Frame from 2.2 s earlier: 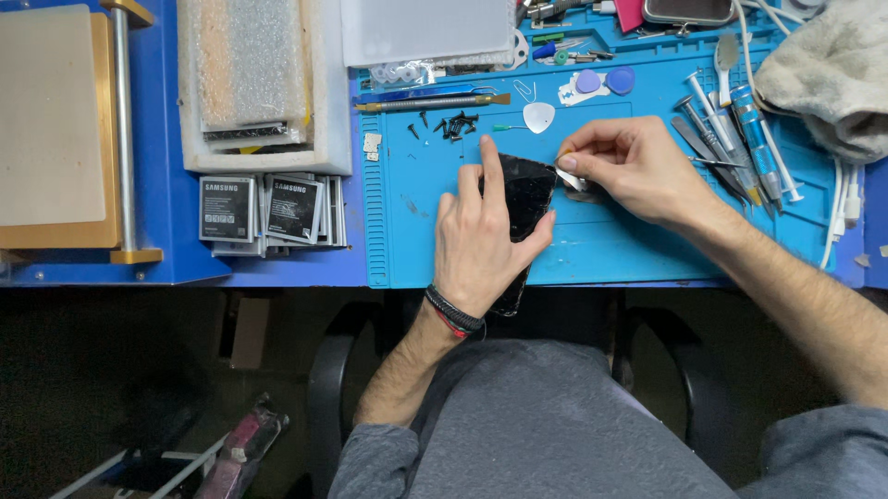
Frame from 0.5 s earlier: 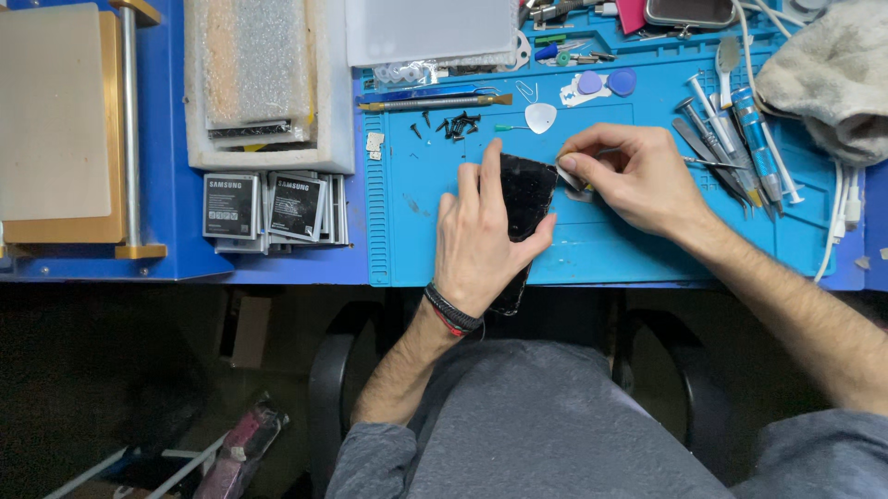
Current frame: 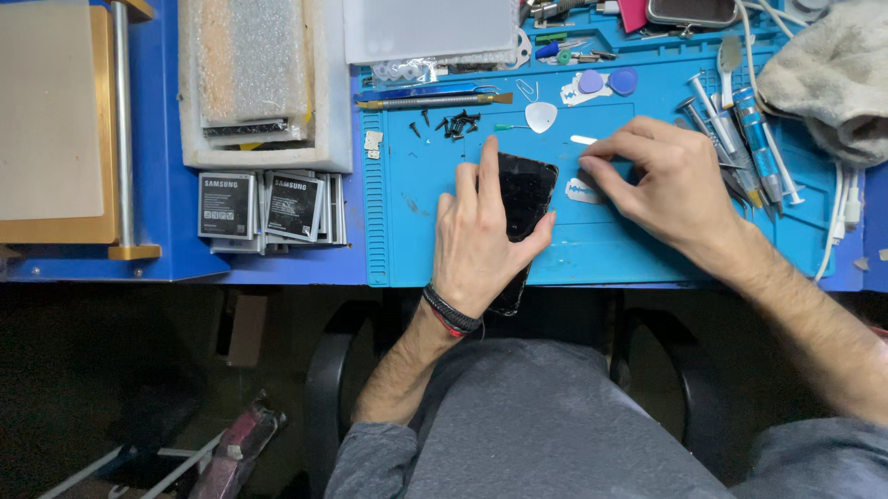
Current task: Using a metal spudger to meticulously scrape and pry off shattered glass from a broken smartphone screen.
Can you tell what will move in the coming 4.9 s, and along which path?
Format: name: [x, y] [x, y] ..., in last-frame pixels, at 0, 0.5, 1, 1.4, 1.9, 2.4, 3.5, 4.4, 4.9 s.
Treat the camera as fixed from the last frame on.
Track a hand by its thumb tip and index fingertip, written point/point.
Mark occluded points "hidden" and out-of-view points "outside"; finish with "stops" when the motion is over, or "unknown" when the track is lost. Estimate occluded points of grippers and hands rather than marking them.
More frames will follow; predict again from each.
right hand: [587, 156]/[587, 150] [550, 174]/[552, 168] [555, 172]/[554, 165] [555, 182]/[552, 170] [588, 177]/[550, 166] [605, 160]/[552, 165] [567, 191]/[550, 169] [553, 191]/[549, 177] [557, 191]/[554, 165]

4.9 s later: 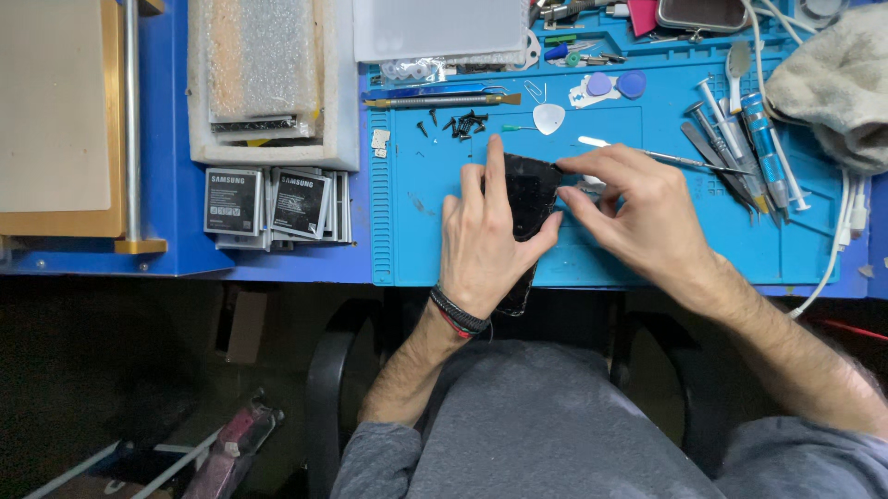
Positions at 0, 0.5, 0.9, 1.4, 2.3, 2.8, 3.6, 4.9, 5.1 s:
black smartphone with shattered screen: [523, 226] [507, 234] [560, 227] [559, 227] [560, 229] [556, 229] [560, 227] [570, 230] [567, 226]
left hand: [559, 215]/[495, 136] [496, 184]/[479, 142] [529, 181]/[518, 143] [526, 177]/[523, 151] [534, 186]/[517, 156] [506, 164]/[509, 159] [488, 159]/[508, 136] [511, 166]/[513, 165] [510, 163]/[508, 168]
right hand: [565, 192]/[562, 166] [536, 225]/[529, 182] [553, 194]/[541, 172] [550, 196]/[539, 170] [551, 193]/[538, 170] [548, 194]/[534, 175] [552, 190]/[538, 171] [553, 195]/[541, 176] [548, 201]/[542, 161]

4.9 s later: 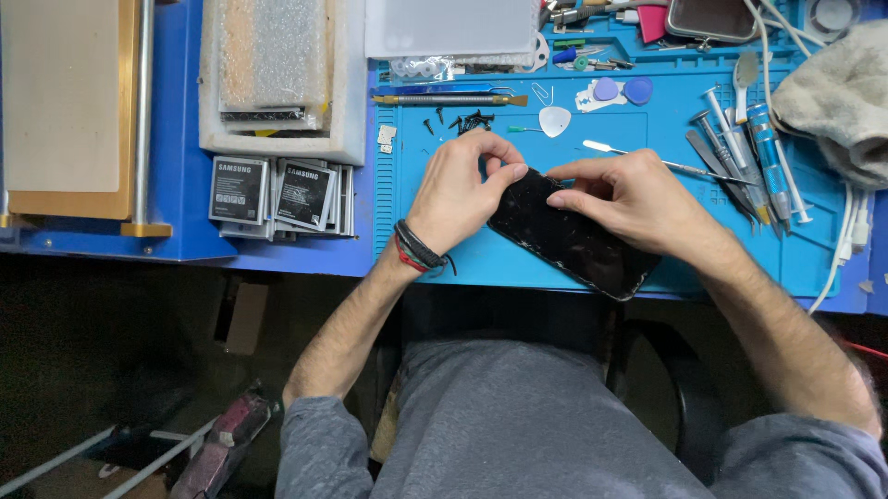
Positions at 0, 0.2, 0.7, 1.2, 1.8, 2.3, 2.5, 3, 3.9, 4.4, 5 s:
left hand: [517, 167]/[519, 166] [516, 164]/[514, 169] [512, 169]/[511, 174] [511, 171]/[511, 175] [487, 164]/[508, 140] [498, 189]/[526, 163] [512, 185]/[524, 169] [521, 178]/[520, 169] [514, 171]/[513, 172] [516, 189]/[520, 159] [514, 193]/[523, 165]
right hand: [557, 197]/[546, 178] [552, 203]/[548, 163] [547, 254]/[575, 187] [549, 254]/[574, 185] [554, 241]/[586, 182] [553, 242]/[584, 180] stops

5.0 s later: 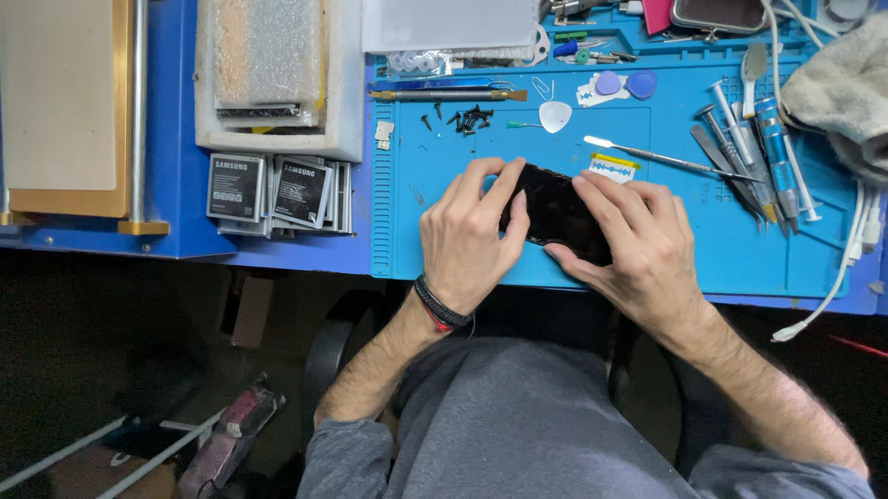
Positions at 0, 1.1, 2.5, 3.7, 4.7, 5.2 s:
black smartphone with shattered screen: [565, 218] [580, 224] [585, 224] [588, 224] [592, 216] [553, 198]
metal spudger: [672, 159] [672, 159] [663, 71] [551, 81] [556, 71] [654, 50]
left hand: [512, 189]/[522, 161] [509, 168]/[512, 169] [510, 168]/[512, 169] [514, 169]/[513, 169] [503, 161]/[501, 121] [521, 184]/[506, 128]
right hand: [548, 237]/[579, 181] [596, 221]/[624, 154] [662, 51]/[678, 26] [526, 122]/[533, 110] [536, 115]/[533, 98] [612, 73]/[625, 54]

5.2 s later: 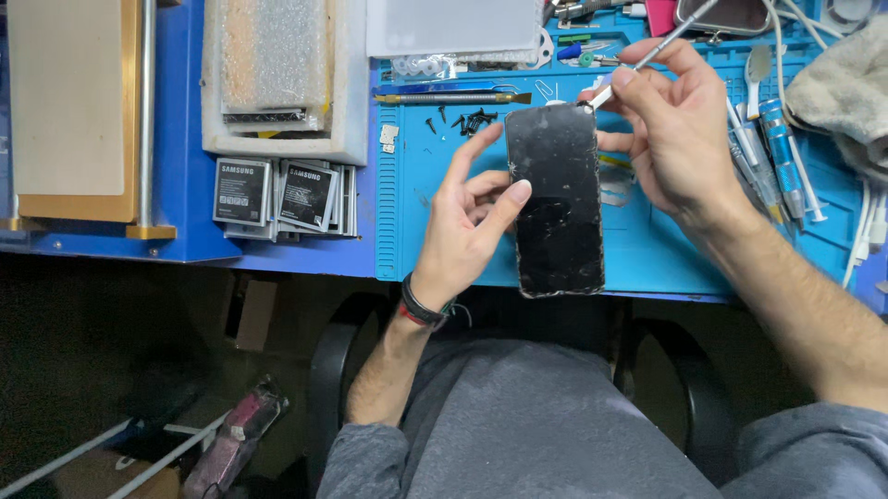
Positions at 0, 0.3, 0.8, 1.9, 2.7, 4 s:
black smartphone with shattered screen: [555, 200] [544, 213] [527, 231] [522, 237] stops
metal spudger: [655, 51] [666, 86] [647, 113] [641, 115] [639, 116] [648, 115]
left hand: [523, 186]/[507, 130] [503, 167]/[522, 157] [486, 160]/[549, 135] [496, 158]/[565, 146] [503, 163]/[571, 158] [502, 159]/[580, 176]
right hand: [613, 74]/[626, 56] [619, 99]/[631, 92] [602, 131]/[612, 122] [593, 142]/[601, 134] [610, 121]/[617, 121] [614, 120]/[621, 121]

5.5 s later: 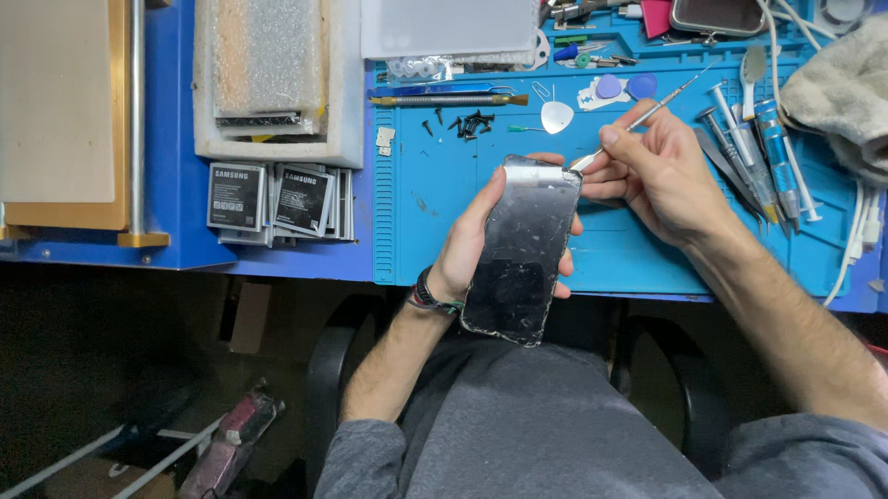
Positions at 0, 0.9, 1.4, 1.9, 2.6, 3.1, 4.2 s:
metal spudger: [641, 118] [640, 120] [648, 111] [641, 121] [639, 120] [627, 131] [642, 119]

